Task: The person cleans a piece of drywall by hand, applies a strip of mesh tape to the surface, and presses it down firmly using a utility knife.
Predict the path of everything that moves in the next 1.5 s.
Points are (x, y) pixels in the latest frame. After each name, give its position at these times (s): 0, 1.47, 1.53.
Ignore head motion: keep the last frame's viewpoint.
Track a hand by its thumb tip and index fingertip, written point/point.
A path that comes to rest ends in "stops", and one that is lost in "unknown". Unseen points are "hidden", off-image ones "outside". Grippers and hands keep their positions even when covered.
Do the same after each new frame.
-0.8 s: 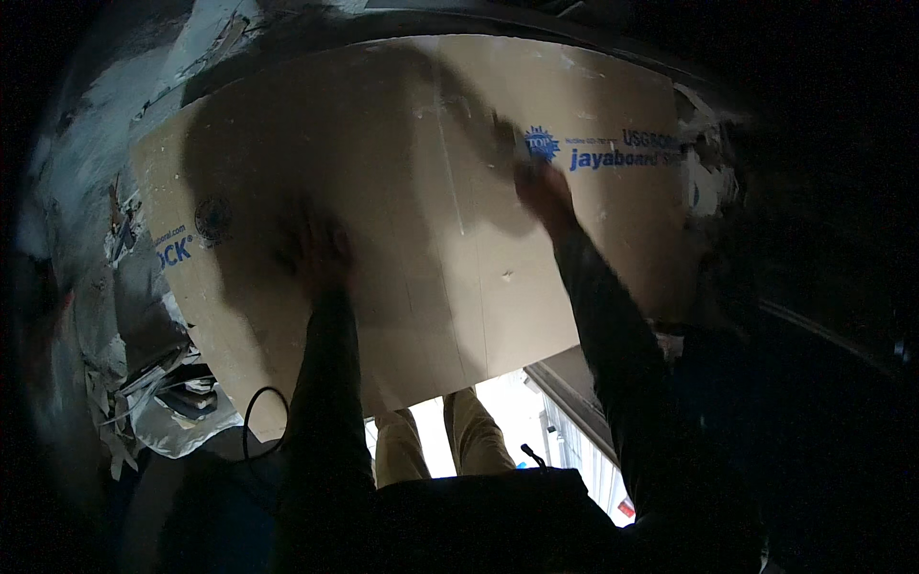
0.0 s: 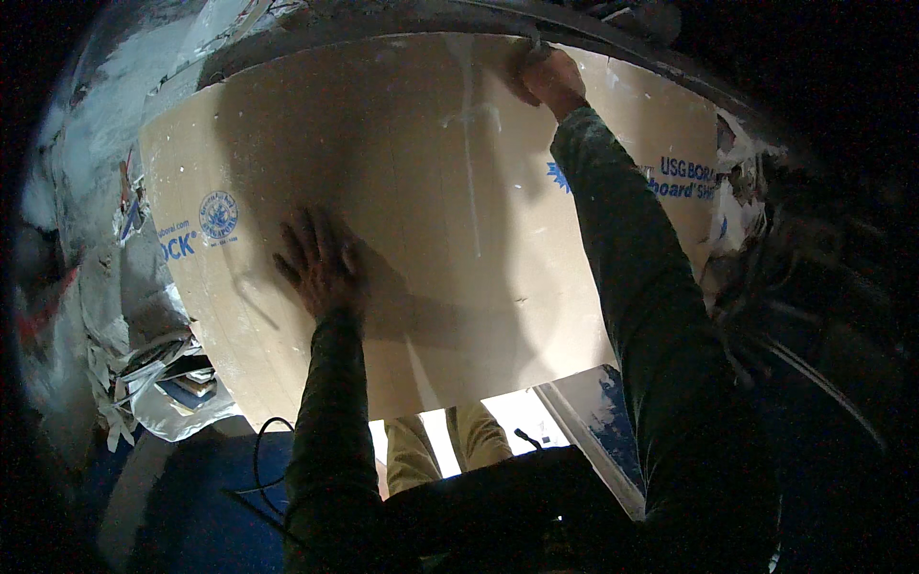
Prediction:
utility knife: (538, 50) (542, 451) (543, 450)
right hand: (530, 63)/(531, 59) (535, 439)/(541, 442) (540, 469)/(545, 471)

